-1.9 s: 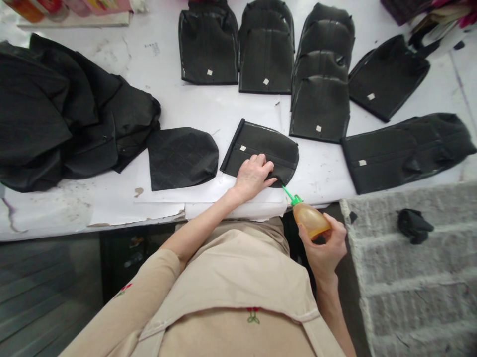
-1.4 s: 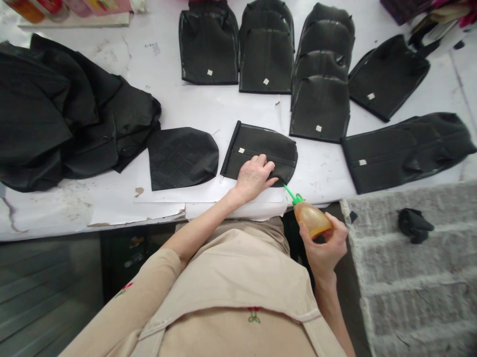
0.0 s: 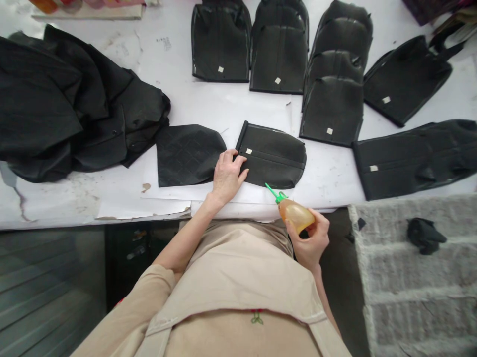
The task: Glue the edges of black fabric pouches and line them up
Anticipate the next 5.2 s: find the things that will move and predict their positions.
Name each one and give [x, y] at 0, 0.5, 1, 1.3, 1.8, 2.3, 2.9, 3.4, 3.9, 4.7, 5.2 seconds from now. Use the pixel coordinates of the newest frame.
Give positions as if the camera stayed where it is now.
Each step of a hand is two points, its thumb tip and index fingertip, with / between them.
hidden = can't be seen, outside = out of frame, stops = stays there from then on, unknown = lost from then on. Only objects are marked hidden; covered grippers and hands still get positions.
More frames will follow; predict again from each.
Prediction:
amber glue bottle with green nozzle: [295, 214] [284, 208] [272, 202] [267, 199] [308, 203] [361, 207] [367, 214] [422, 240] stops
black fabric pouch with white sticker: [271, 157] [273, 156] [272, 157] [273, 156] [271, 157] [274, 159] [288, 177] [316, 180] [343, 132] [342, 133] [347, 140]
left hand: [245, 169]/[245, 161] [241, 166]/[245, 164] [236, 161]/[242, 162] [235, 161]/[241, 161] [235, 160]/[240, 160] [243, 155]/[240, 157] [265, 178]/[268, 164] [303, 186]/[307, 163] [337, 145]/[339, 113] [334, 159]/[331, 139] [337, 171]/[335, 163]
right hand: [285, 221]/[307, 210] [275, 214]/[295, 203] [264, 209]/[281, 195] [259, 206]/[275, 191] unknown

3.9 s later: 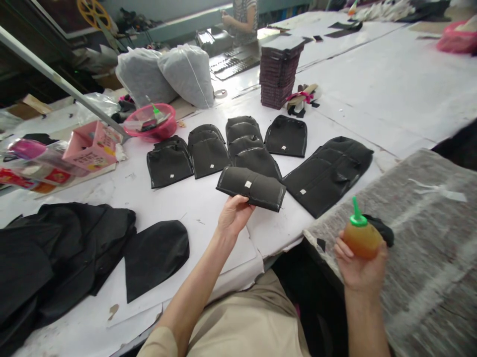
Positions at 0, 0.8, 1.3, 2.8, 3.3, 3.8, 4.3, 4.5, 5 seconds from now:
amber glue bottle with green nozzle: [361, 238] [362, 238] [361, 237] [339, 233] [285, 226] [246, 231] [237, 236] [232, 238] [207, 242]
black fabric pouch with white sticker: [252, 186] [262, 181] [266, 185] [263, 187] stops
black fabric pouch with lining: [156, 257] [156, 257] [156, 257] [156, 257] [156, 257] [157, 252] [165, 251] [186, 262] [179, 261]
left hand: [249, 198]/[242, 178] [267, 200]/[258, 188] [276, 207]/[269, 203] [269, 220]/[271, 220] [161, 235]/[162, 225] [167, 248]/[166, 240] [181, 257]/[185, 256] [158, 256]/[164, 261] [138, 256]/[132, 244]
right hand: [383, 242]/[350, 229] [384, 242]/[348, 230] [383, 242]/[349, 229] [355, 238]/[338, 225] [290, 226]/[285, 217] [248, 228]/[249, 222] [238, 231]/[239, 226] [233, 234]/[234, 228] [209, 236]/[207, 236]

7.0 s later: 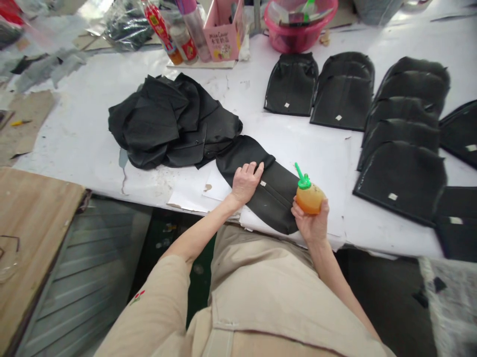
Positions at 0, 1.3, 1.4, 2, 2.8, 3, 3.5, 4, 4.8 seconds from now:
amber glue bottle with green nozzle: [309, 197] [308, 197] [308, 197] [308, 198] [380, 219] [367, 212] [353, 188] [347, 177] [346, 177]
black fabric pouch with lining: [267, 189] [267, 191] [267, 190] [268, 190] [283, 204] [283, 198] [283, 195] [283, 191] [283, 191]
left hand: [255, 172]/[262, 165] [255, 187]/[258, 186] [255, 184]/[257, 183] [254, 176]/[255, 179] [294, 175]/[283, 177] [287, 168]/[285, 166] [295, 182]/[294, 172] stops
right hand: [326, 197]/[302, 192] [324, 195]/[301, 191] [324, 195]/[302, 192] [322, 197]/[306, 192] [391, 228]/[390, 212] [368, 216]/[380, 206] [343, 190]/[367, 180] [336, 179]/[358, 167] [336, 178]/[355, 167]

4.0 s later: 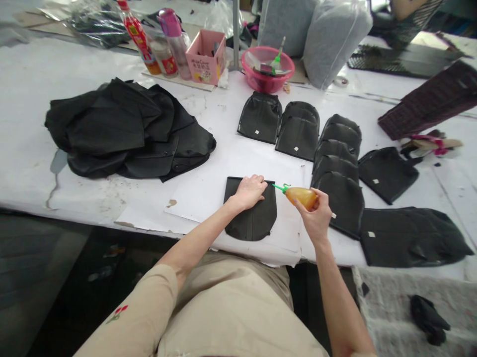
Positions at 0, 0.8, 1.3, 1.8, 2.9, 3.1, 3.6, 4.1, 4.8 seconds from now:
amber glue bottle with green nozzle: [301, 197] [300, 197] [300, 196] [303, 207] [306, 221] [307, 222] [306, 224] [307, 228] [307, 242]
left hand: [262, 197]/[262, 189] [262, 197]/[262, 190] [262, 197]/[262, 190] [262, 197]/[262, 190] [265, 200]/[265, 200] [269, 225]/[270, 221] [268, 233]/[270, 225] [265, 231]/[267, 225] [266, 230]/[265, 227]
right hand: [293, 199]/[309, 189] [293, 198]/[307, 189] [292, 197]/[307, 189] [295, 208]/[310, 199] [297, 222]/[313, 213] [297, 224]/[313, 213] [297, 226]/[313, 216] [297, 229]/[314, 220] [298, 243]/[315, 233]

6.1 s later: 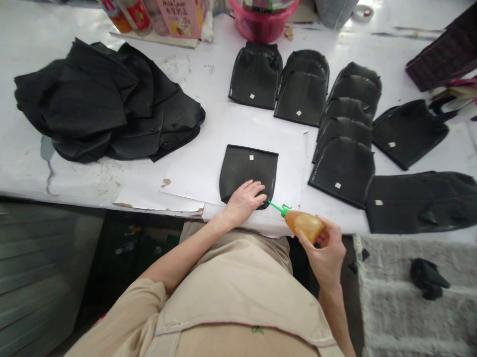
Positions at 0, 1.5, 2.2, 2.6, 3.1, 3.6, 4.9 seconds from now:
amber glue bottle with green nozzle: [304, 225] [305, 224] [309, 206] [322, 205] [315, 229] [308, 225] [310, 227]
left hand: [261, 201]/[263, 198] [259, 201]/[263, 198] [259, 202]/[263, 198] [269, 201]/[266, 196] [271, 196]/[266, 193] stops
right hand: [296, 229]/[314, 217] [296, 230]/[314, 218] [300, 210]/[320, 200] [317, 207]/[335, 204] [308, 233]/[330, 224] [299, 229]/[320, 220] [300, 231]/[323, 223]

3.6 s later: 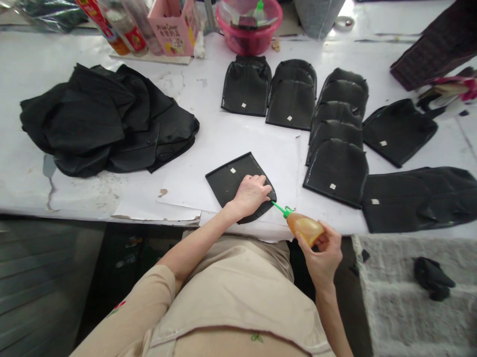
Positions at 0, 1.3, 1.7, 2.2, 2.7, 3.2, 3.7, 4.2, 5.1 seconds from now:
amber glue bottle with green nozzle: [305, 228] [306, 230] [303, 231] [299, 235] [297, 233] [294, 235] [291, 235] [290, 234] [279, 236]
left hand: [267, 199]/[264, 194] [267, 198]/[264, 194] [267, 198]/[264, 193] [268, 196]/[265, 192] [264, 196]/[264, 189] [255, 207]/[253, 191] [256, 205]/[255, 188] [248, 209]/[254, 192] [249, 208]/[255, 192]
right hand: [296, 233]/[317, 222] [297, 234]/[320, 225] [296, 235]/[317, 225] [291, 240]/[310, 228] [290, 240]/[308, 227] [287, 242]/[305, 228] [284, 242]/[301, 227] [284, 242]/[301, 227] [274, 244]/[288, 228]

